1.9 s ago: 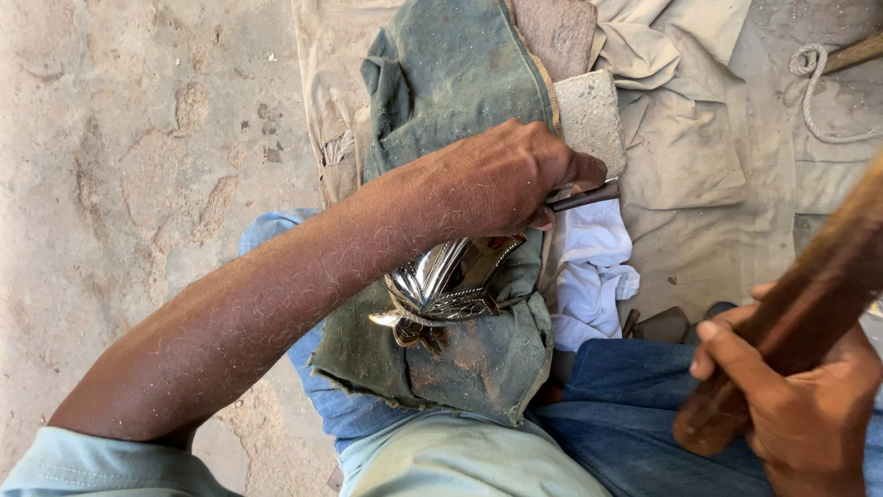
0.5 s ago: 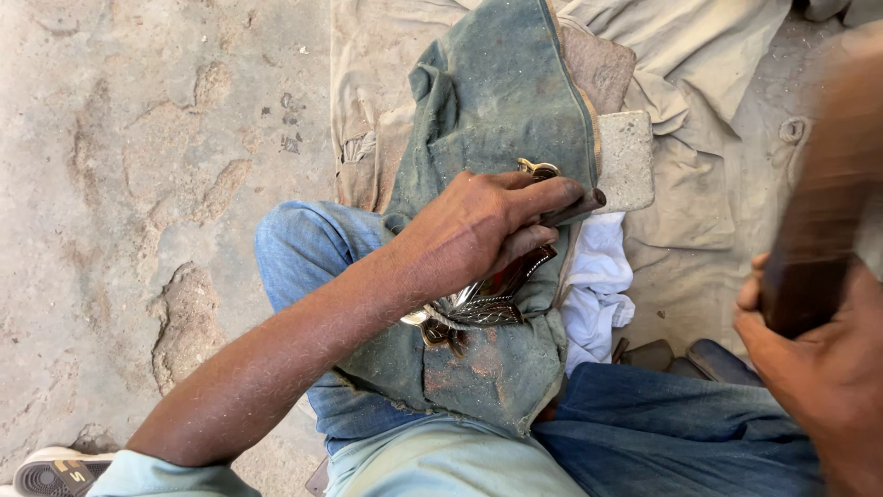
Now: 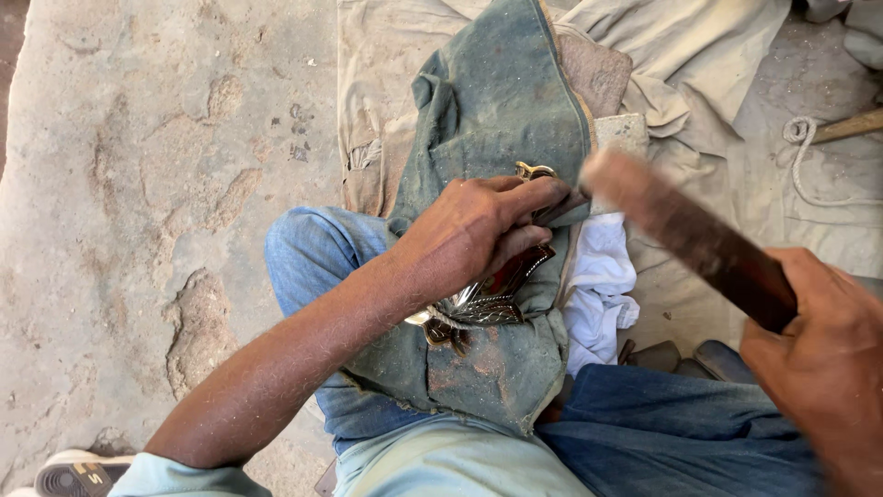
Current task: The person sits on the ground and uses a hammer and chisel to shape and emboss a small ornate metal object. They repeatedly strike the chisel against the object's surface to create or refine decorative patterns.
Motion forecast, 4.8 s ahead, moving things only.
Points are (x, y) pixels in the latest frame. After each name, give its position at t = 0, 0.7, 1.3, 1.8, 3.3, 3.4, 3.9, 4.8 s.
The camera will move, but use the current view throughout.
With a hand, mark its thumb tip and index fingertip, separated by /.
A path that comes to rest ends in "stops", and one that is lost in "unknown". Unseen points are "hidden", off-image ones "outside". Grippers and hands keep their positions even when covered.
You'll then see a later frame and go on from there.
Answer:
wooden mallet stick: (697, 242) (732, 205) (722, 209) (787, 203) (679, 246) (787, 239) (674, 256) (730, 236)
small metal chisel: (555, 210) (550, 210) (546, 211) (543, 217) (535, 229) (531, 230) (530, 238) (519, 245)
left hand: (545, 237)/(562, 187) (543, 241)/(555, 198) (536, 239)/(551, 197) (536, 245)/(546, 201) (524, 255)/(535, 216) (523, 256)/(534, 215) (522, 258)/(531, 216) (511, 265)/(520, 226)
right hand: (732, 297)/(742, 262) (732, 294)/(749, 255) (727, 297)/(739, 262) (722, 298)/(735, 256) (720, 313)/(727, 274) (719, 308)/(722, 270) (714, 312)/(721, 276) (711, 320)/(724, 279)

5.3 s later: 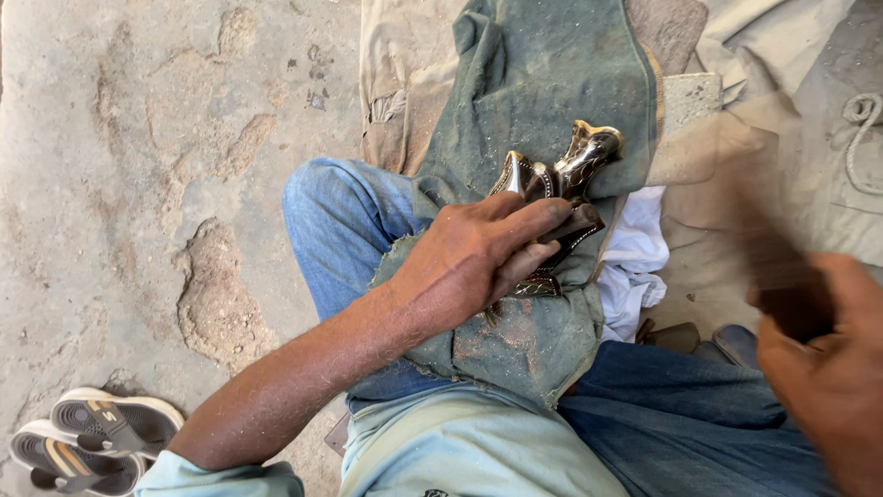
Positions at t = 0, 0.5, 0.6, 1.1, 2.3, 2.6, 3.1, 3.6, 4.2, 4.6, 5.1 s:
wooden mallet stick: (770, 242) (741, 250) (848, 278) (717, 265) (760, 349) (699, 362) (651, 346) (729, 337) (798, 343) (694, 296) (682, 305)
small metal chisel: (568, 226) (566, 232) (566, 235) (562, 242) (571, 281) (584, 310) (591, 319) (601, 232) (613, 207) (622, 225) (620, 232)
left hand: (551, 252)/(566, 208) (552, 260)/(567, 215) (552, 263)/(569, 218) (546, 268)/(562, 226) (556, 299)/(594, 271) (570, 294)/(610, 293) (582, 295)/(620, 307) (584, 268)/(610, 228) (592, 235)/(613, 193) (582, 244)/(613, 206) (585, 248)/(612, 213)
right hand: (763, 322)/(784, 278) (756, 317)/(781, 283) (758, 313)/(783, 284) (763, 323)/(776, 284) (646, 403)/(687, 367) (599, 389)/(626, 383) (601, 379)/(622, 380) (623, 374)/(647, 356) (686, 366)/(721, 339) (698, 364)/(719, 347) (687, 360)/(721, 350)

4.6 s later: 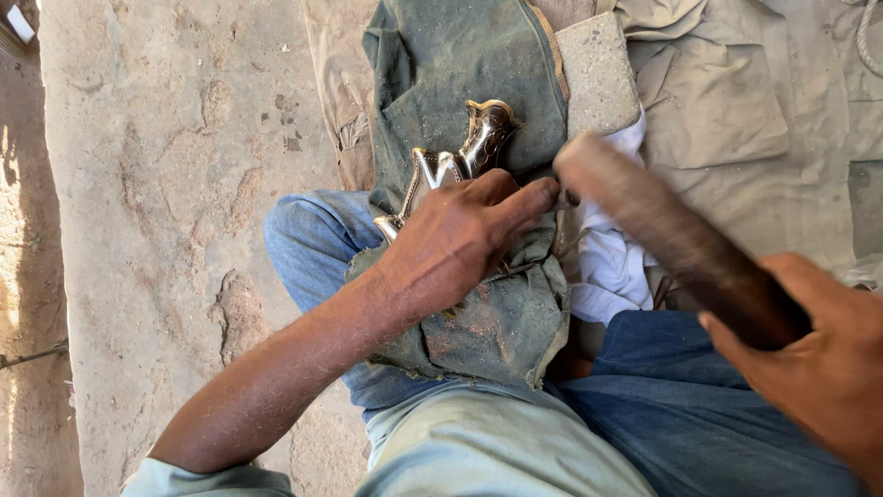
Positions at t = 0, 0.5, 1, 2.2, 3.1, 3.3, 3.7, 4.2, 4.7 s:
wooden mallet stick: (686, 248) (672, 261) (675, 263) (757, 269) (691, 291) (632, 289) (614, 290) (610, 289) (644, 303)
small metal chisel: (563, 199) (566, 205) (570, 211) (565, 216) (564, 232) (543, 227) (498, 216) (437, 202) (408, 200)
left hand: (531, 227)/(548, 182) (535, 230)/(551, 189) (525, 232)/(557, 195) (524, 240)/(547, 205) (508, 242)/(550, 209) (509, 234)/(547, 206) (519, 242)/(544, 220) (469, 232)/(445, 207) (427, 206)/(416, 190)
right hand: (709, 321)/(725, 297) (692, 319)/(727, 300) (679, 334)/(720, 322) (655, 345)/(692, 345) (645, 359)/(679, 349) (637, 359)/(667, 350) (616, 356)/(644, 350) (604, 364)/(648, 299) (627, 345)/(663, 293)

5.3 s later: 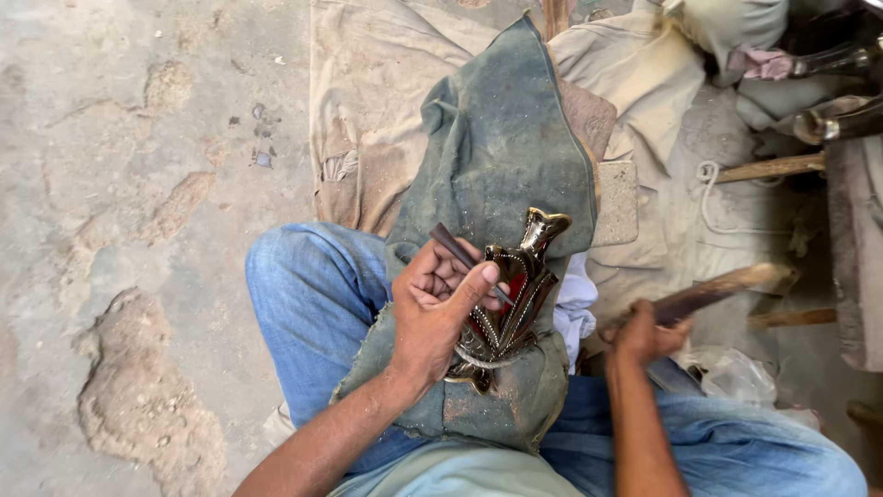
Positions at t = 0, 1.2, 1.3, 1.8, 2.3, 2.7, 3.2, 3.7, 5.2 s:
wooden mallet stick: (704, 295) (767, 305) (763, 299) (713, 318) (720, 337) (713, 327) (670, 309) (733, 329) (720, 285)
small metal chisel: (472, 264) (500, 218) (536, 229) (580, 264) (584, 279) (580, 280) (585, 276) (588, 277) (574, 264)
left hand: (489, 272)/(481, 261) (521, 252)/(513, 233) (546, 259)/(545, 230) (566, 288)/(602, 241) (566, 305)/(616, 262) (565, 303)/(617, 262) (565, 304)/(618, 257) (572, 305)/(625, 255) (556, 293)/(603, 246)
right hand: (644, 304)/(683, 303) (726, 308)/(752, 280) (708, 326)/(744, 292) (636, 362)/(665, 342) (643, 358)/(661, 339) (637, 358)/(653, 339) (641, 356)/(656, 332) (653, 351)/(674, 331) (681, 341)/(698, 320)

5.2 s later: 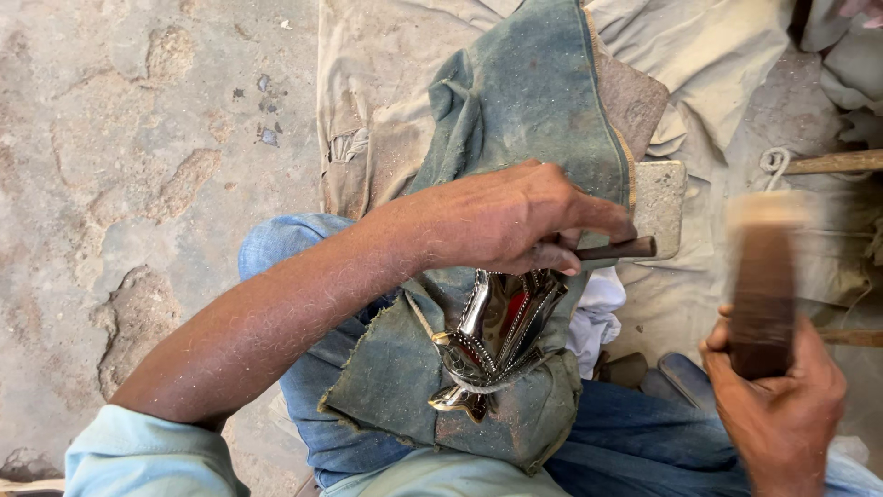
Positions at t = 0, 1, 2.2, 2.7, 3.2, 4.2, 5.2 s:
wooden mallet stick: (763, 290) (762, 266) (712, 219) (688, 194) (629, 231) (572, 311) (697, 392)
small metal chisel: (602, 251) (582, 226) (491, 242) (487, 249) (491, 257) hidden (448, 325)
left hand: (579, 280)/(635, 235) (569, 254)/(614, 202) (491, 272)/(488, 230) (495, 273)/(488, 237) (496, 283)/(492, 248) (476, 290)/(475, 275) (476, 338)/(491, 262)
right hand: (711, 346)/(733, 325) (799, 320)/(810, 305) (670, 330)/(691, 310) (680, 285)/(672, 241) (651, 315)/(649, 227) (666, 380)/(626, 283) (645, 417)/(664, 383)

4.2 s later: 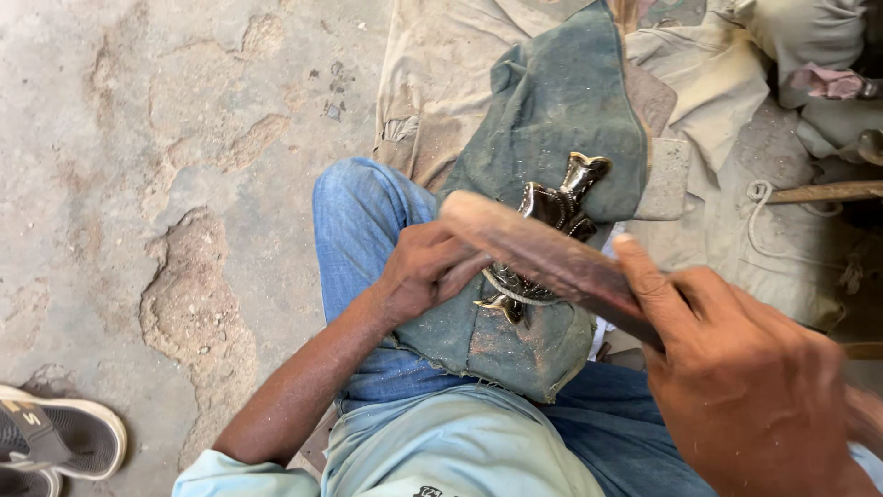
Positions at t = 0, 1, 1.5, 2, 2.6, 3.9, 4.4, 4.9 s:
wooden mallet stick: (579, 276) (676, 385) (608, 305) (588, 292) (583, 256) (686, 372) (705, 433) (704, 401)
small metal chisel: hidden (452, 294) (468, 311) hidden hidden (568, 315) (575, 335) (573, 339)
ornate metal vase: (549, 224) (549, 224) (564, 247) (559, 246) (516, 263) (484, 241) stops
left hand: (486, 257)/(488, 240) (477, 311)/(500, 236) (482, 293)/(498, 271) (508, 255)/(519, 219) (481, 308)/(493, 270) (551, 335)/(580, 302) (557, 350)/(595, 330) (552, 348)/(597, 328)
right hand: (661, 344)/(633, 248) (626, 407)/(645, 377) (571, 325)/(585, 299) (551, 316)/(566, 289) (546, 287)/(565, 263) (596, 393)/(621, 379) (632, 410)/(654, 410) (628, 406)/(653, 403)

